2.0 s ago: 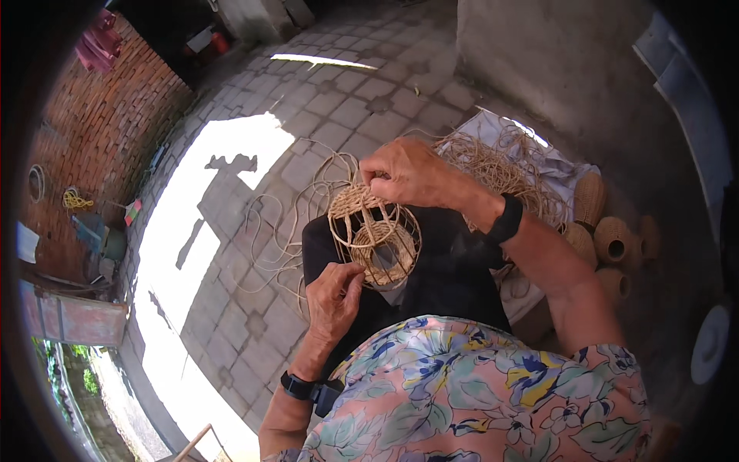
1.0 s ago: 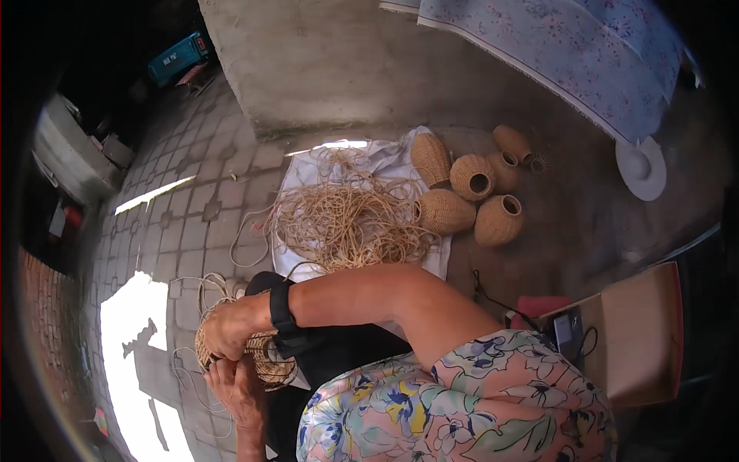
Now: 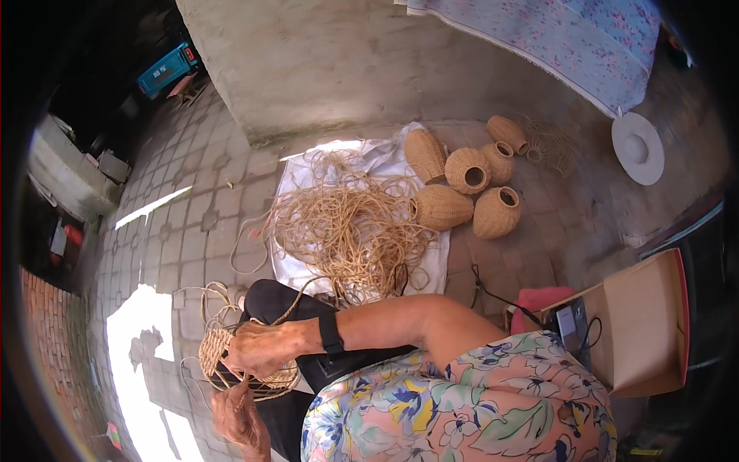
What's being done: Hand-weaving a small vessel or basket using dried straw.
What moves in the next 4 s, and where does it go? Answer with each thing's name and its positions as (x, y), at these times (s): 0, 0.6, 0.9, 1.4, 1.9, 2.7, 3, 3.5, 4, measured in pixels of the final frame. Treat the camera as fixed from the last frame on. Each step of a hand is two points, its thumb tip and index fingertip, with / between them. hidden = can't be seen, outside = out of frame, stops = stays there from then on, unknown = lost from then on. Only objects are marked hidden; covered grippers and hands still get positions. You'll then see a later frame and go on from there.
long twisted straw cord: (217, 380) (226, 360) (229, 354) (235, 371) (242, 364) (244, 380) (230, 358) (225, 364) (248, 378)
left hand: (250, 393)/(244, 384) (219, 367)/(216, 361) (215, 346)/(216, 344) (236, 382)/(227, 373) (268, 376)/(270, 364) (280, 377)/(273, 371) (227, 350)/(224, 351) (208, 345)/(201, 341) (272, 384)/(270, 370)
right hand: (252, 368)/(247, 362) (265, 354)/(254, 355) (265, 359)/(245, 355) (269, 359)/(257, 356) (267, 357)/(265, 360) (249, 351)/(249, 345) (264, 359)/(252, 351) (274, 363)/(256, 356) (270, 365)/(262, 363)

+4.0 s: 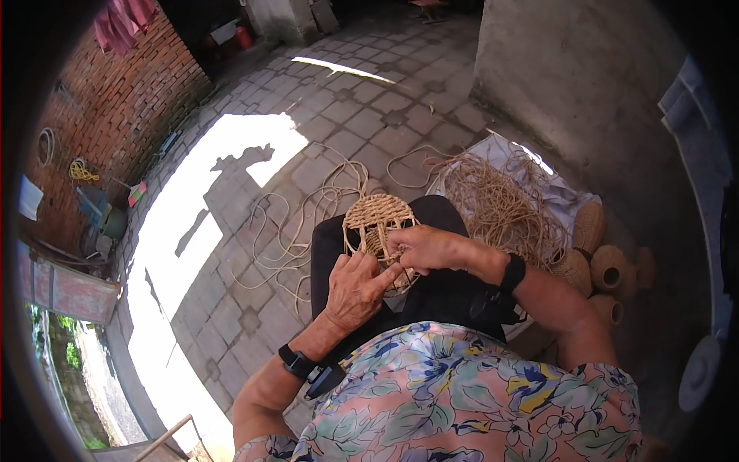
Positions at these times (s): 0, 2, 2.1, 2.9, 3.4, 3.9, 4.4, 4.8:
long twisted straw cord: (368, 256) (374, 234) (373, 233) (375, 223) (359, 224) (361, 245) stops
left hand: (382, 279)/(400, 267) (369, 227)/(362, 225) (368, 226)/(361, 224) (375, 213)/(369, 210) (361, 207)/(354, 200) (372, 266)/(374, 252) (380, 263)/(377, 251) (380, 267)/(380, 254)
right hand: (400, 265)/(393, 257) (400, 223)/(399, 221) (400, 223)/(397, 221) (404, 242)/(394, 231) (398, 250)/(393, 236) (392, 256)/(382, 249) (392, 253)/(387, 249) (392, 249)/(382, 245)

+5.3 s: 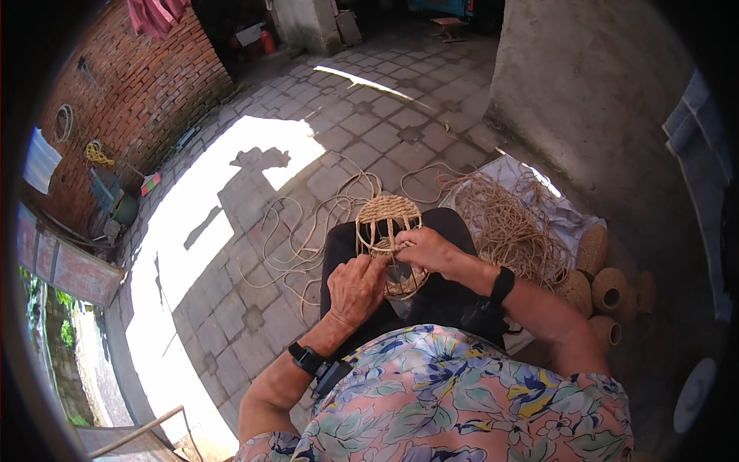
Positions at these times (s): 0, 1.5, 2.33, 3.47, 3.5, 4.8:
long twisted straw cord: (375, 249) (387, 239) (380, 246) (387, 249) stops
left hand: (384, 271)/(385, 260) (386, 238)/(381, 234) (371, 257)/(368, 252) (385, 268)/(382, 261) (385, 267)/(382, 261) (380, 269)/(394, 261)
right hand: (398, 257)/(392, 254) (406, 254)/(404, 243) (400, 253)/(400, 247) (405, 250)/(399, 239) (405, 251)/(399, 240) (400, 257)/(401, 251)

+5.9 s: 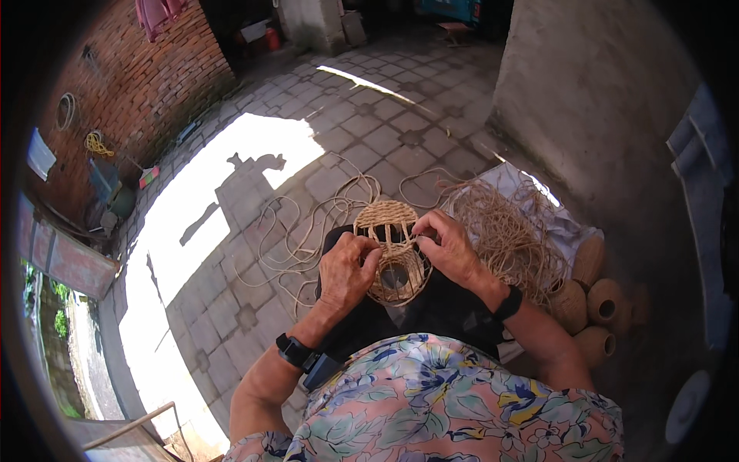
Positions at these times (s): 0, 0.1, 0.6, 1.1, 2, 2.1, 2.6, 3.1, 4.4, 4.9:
long twisted straw cord: (397, 246) (397, 246) (394, 246) (394, 257) (403, 251) (412, 251) (400, 242) (396, 241) (387, 248) (380, 239)
left hand: (378, 252)/(374, 249) (377, 252)/(374, 249) (381, 255)/(383, 253) (384, 260)/(386, 256) (397, 259)/(395, 252) (395, 259)/(394, 254) (396, 261)/(394, 256) (395, 263)/(391, 257) (379, 263)/(372, 258) (380, 222)/(374, 217)
right hand: (423, 242)/(420, 232) (423, 242)/(421, 233) (416, 241)/(414, 238) (403, 257)/(410, 256) (414, 259)/(418, 251) (424, 252)/(429, 244) (407, 229)/(416, 227) (397, 226)/(403, 222) (409, 264)/(404, 252) (397, 275)/(390, 255)

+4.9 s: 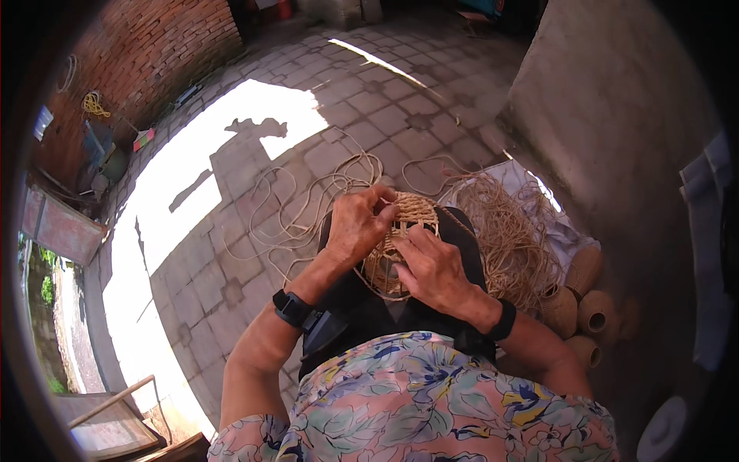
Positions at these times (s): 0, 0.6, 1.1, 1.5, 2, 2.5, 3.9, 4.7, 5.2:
long twisted straw cord: (389, 226) (380, 245) (382, 245) (381, 246) (377, 249) (359, 269) (312, 294) (305, 285) (376, 257)
left hand: (391, 208)/(384, 201) (381, 290)/(384, 255) (403, 290)/(395, 254) (389, 288)/(389, 261) (389, 304)/(379, 291) (341, 262)/(334, 253) (189, 343)/(190, 343) (196, 329)/(194, 331) (357, 263)/(356, 259)

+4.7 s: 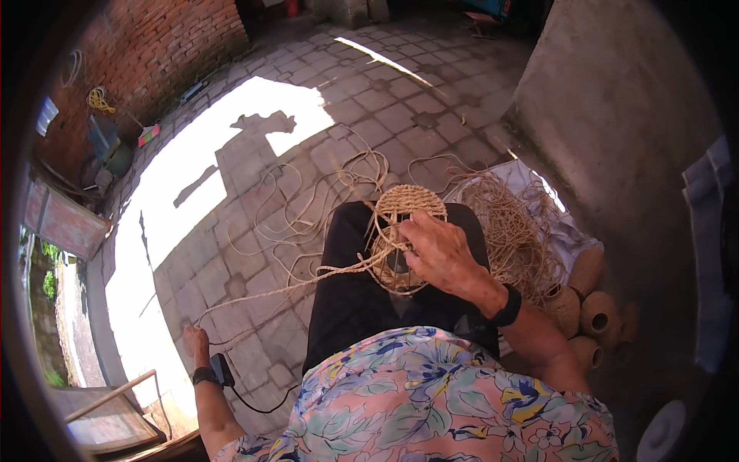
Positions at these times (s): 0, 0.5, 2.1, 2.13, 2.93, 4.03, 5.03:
long twisted straw cord: (307, 282) (380, 252) (393, 220) (391, 224) (375, 198) (399, 248) (461, 261)
left hand: (198, 326)/(196, 328) (361, 259)/(360, 255) (393, 222)/(393, 212) (390, 236)/(392, 226) (389, 264)/(399, 253) (386, 263)/(394, 253) (394, 265)/(399, 248)
right hand: (407, 253)/(405, 238) (407, 253)/(405, 239) (411, 228)/(421, 233) (413, 228)/(422, 233) (403, 216)/(404, 217) (422, 242)/(428, 236) (523, 277)/(525, 282)

